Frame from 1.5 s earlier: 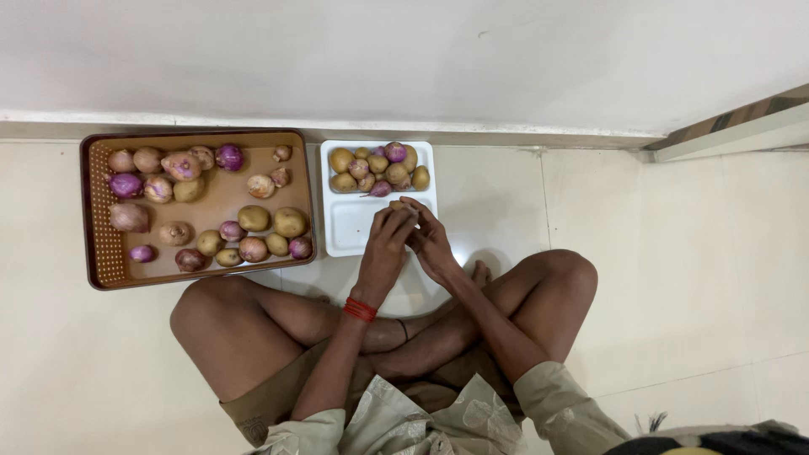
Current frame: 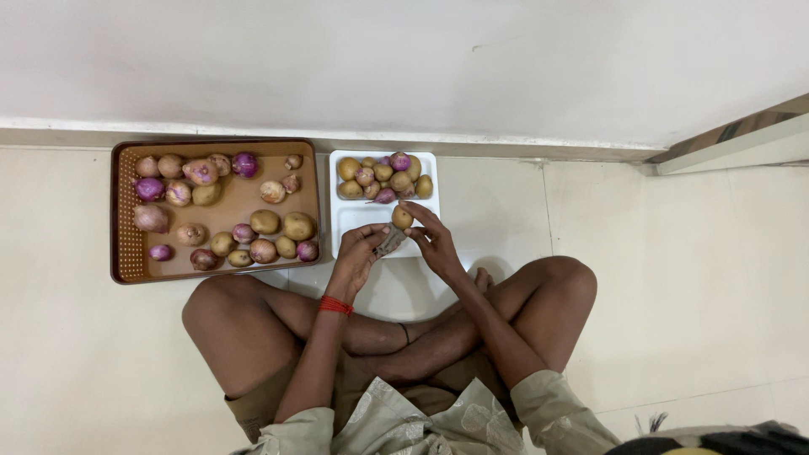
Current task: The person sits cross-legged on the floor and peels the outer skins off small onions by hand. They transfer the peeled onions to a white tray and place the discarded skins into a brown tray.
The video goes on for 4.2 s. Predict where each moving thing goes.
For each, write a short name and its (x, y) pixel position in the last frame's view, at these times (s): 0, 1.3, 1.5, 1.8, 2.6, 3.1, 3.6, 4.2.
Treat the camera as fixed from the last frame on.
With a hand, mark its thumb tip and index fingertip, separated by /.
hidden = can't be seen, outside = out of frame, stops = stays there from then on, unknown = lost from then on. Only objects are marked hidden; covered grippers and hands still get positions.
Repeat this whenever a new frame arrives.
round yellow-brown potato: (402, 217) (379, 172) (379, 170) (373, 179) (362, 222) (357, 237) (380, 192) (385, 182)
small grey scrubbing pad: (391, 239) (348, 226) (348, 226) (346, 228) (348, 230) hidden hidden hidden
left hand: (385, 231)/(390, 228) (349, 225)/(350, 217) (349, 226)/(350, 218) (351, 226)/(353, 219) (353, 229)/(355, 221) (354, 246)/(350, 240) (382, 207)/(379, 184) (381, 203)/(387, 172)
right hand: (405, 232)/(401, 203) (386, 192)/(371, 173) (388, 190)/(369, 170) (382, 194)/(365, 177) (395, 173)/(387, 166) (407, 201)/(401, 194) (408, 214)/(403, 206) (415, 212)/(411, 204)

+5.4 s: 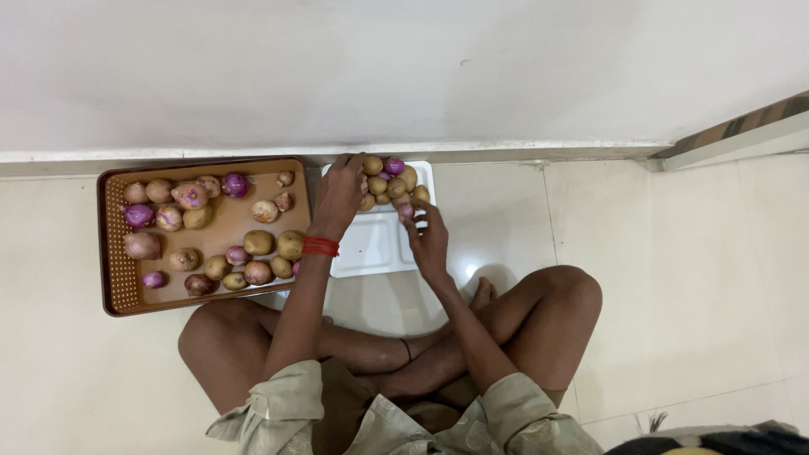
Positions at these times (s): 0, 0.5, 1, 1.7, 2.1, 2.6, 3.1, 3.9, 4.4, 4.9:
small pink pointed onion: (406, 211) (418, 172) stops
small oval yellow potato: (235, 281) (235, 281) (235, 281) (235, 281) (235, 281) (212, 292) (201, 275) (396, 213) stops
small grey scrubbing pad: hidden hidden hidden (324, 230) (332, 240) (340, 251) (346, 250) (379, 212) (383, 215) (386, 208)
left hand: (358, 183)/(364, 157) (347, 210)/(348, 188) (351, 221)/(349, 200) (326, 227)/(328, 221) (335, 244)/(326, 229) (343, 250)/(342, 243) (346, 253)/(345, 245) (382, 233)/(384, 205) (384, 231)/(394, 210) (386, 223)/(394, 204)
right hand: (403, 218)/(412, 202) (422, 171)/(421, 158) (442, 179)/(433, 165) (338, 220)/(329, 207) (285, 233)/(278, 227) (235, 290)/(204, 287) (218, 282)/(186, 268) (403, 216)/(393, 203) (407, 214)/(395, 208) (410, 220)/(400, 205)

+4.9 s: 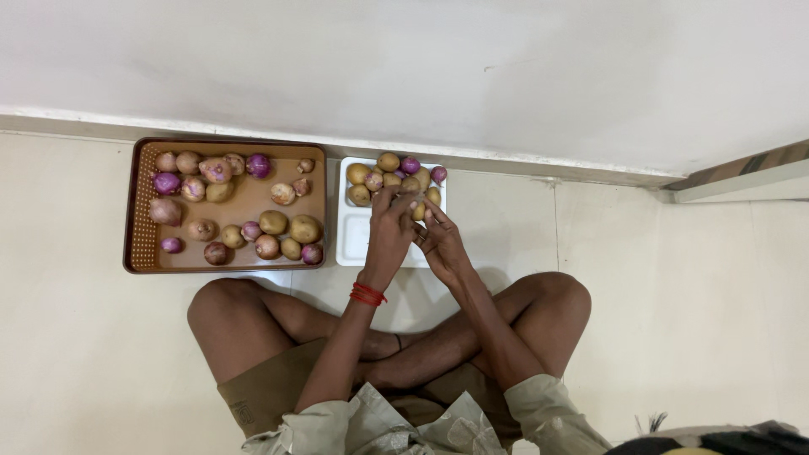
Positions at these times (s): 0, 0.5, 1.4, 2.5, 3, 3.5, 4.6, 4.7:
small grey scrubbing pad: (410, 198) (408, 206) (413, 219) (414, 210) (422, 215) (421, 206) (427, 204) (429, 209)
left hand: (408, 214)/(418, 196) (405, 226)/(418, 202) (409, 236)/(422, 215) (412, 226)/(426, 207) (414, 234)/(433, 213) (416, 211)/(422, 198) (415, 214)/(428, 197) (423, 225)/(438, 208)

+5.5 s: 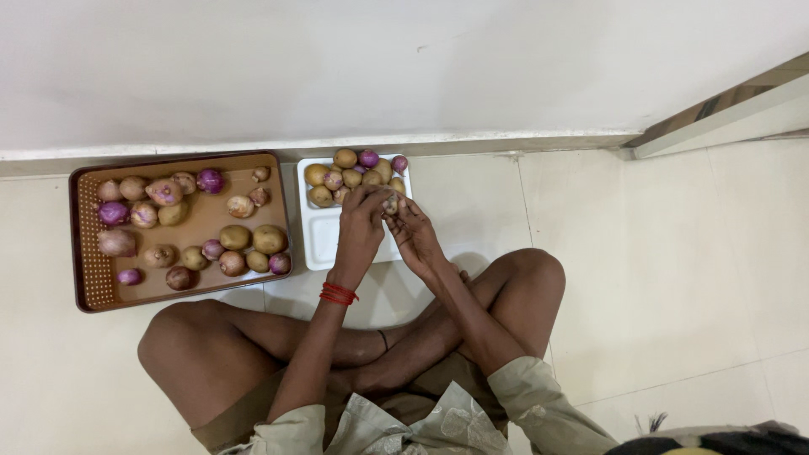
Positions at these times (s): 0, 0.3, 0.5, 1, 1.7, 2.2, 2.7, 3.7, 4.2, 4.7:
small oval yellow potato: (391, 207) (393, 205) (397, 203) (388, 206) (382, 217) (380, 215) (378, 216) (390, 220) stops
small grey scrubbing pad: (388, 197) (389, 198) (394, 194) (382, 196) (373, 210) (369, 209) (369, 209) (379, 217) stops
left hand: (378, 210)/(390, 191) (384, 202)/(392, 191) (384, 205)/(393, 187) (375, 208)/(388, 190) (360, 230)/(383, 211) (358, 236)/(377, 211) (358, 231)/(373, 212) (366, 241)/(386, 219) stops
right hand: (404, 203)/(392, 194) (405, 199)/(393, 194) (410, 195)/(397, 198) (399, 203)/(389, 201) (385, 218)/(379, 204) (379, 221)/(375, 207) (374, 223)/(375, 202) (392, 218)/(384, 205) stops

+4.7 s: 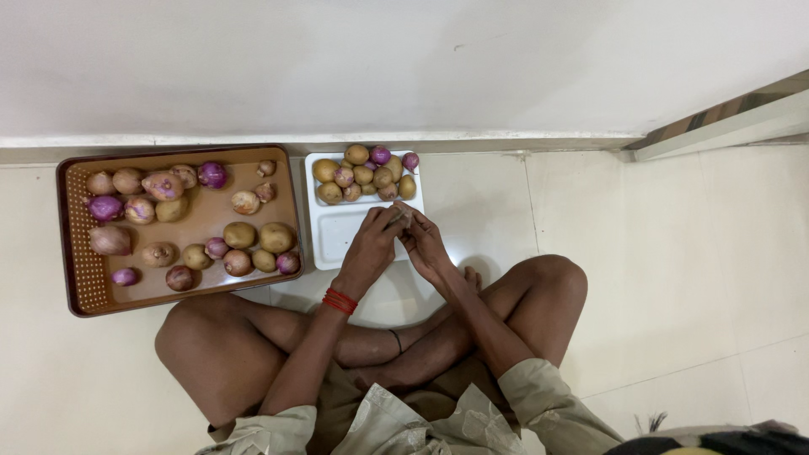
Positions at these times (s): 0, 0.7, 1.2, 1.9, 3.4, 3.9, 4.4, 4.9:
left hand: (388, 237)/(405, 221) (380, 220)/(392, 204) (384, 228)/(399, 210) (384, 235)/(399, 214) (387, 235)/(405, 216) (392, 252)/(408, 225) (389, 250)/(405, 225) (383, 224)/(388, 211)

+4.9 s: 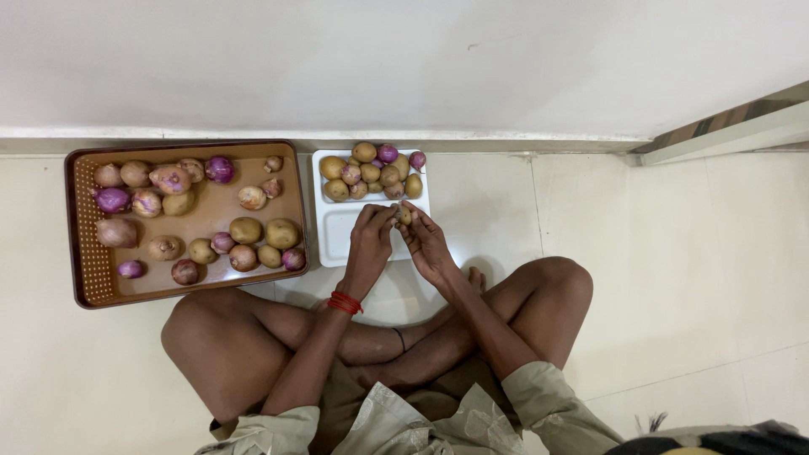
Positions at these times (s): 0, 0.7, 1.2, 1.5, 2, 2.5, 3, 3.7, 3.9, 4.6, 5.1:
small oval yellow potato: (404, 217) (410, 218) (395, 216) (393, 220) (388, 220) (407, 206) (403, 208) (393, 220) (403, 220) (406, 210) (410, 217)
left hand: (391, 221)/(396, 209) (395, 233)/(413, 214) (385, 227)/(401, 209) (381, 224)/(392, 206) (380, 213)/(388, 202) (394, 236)/(408, 220) (391, 244)/(411, 221) (380, 228)/(394, 209) (386, 241)/(402, 226) (392, 234)/(407, 217) (391, 239)/(412, 218)
right hand: (416, 214)/(404, 204) (413, 216)/(407, 203) (401, 223)/(397, 204) (396, 230)/(395, 208) (393, 233)/(402, 196) (419, 211)/(409, 198) (414, 222)/(407, 204) (398, 228)/(399, 201) (400, 227)/(408, 195) (415, 216)/(407, 199) (413, 218)/(402, 203)

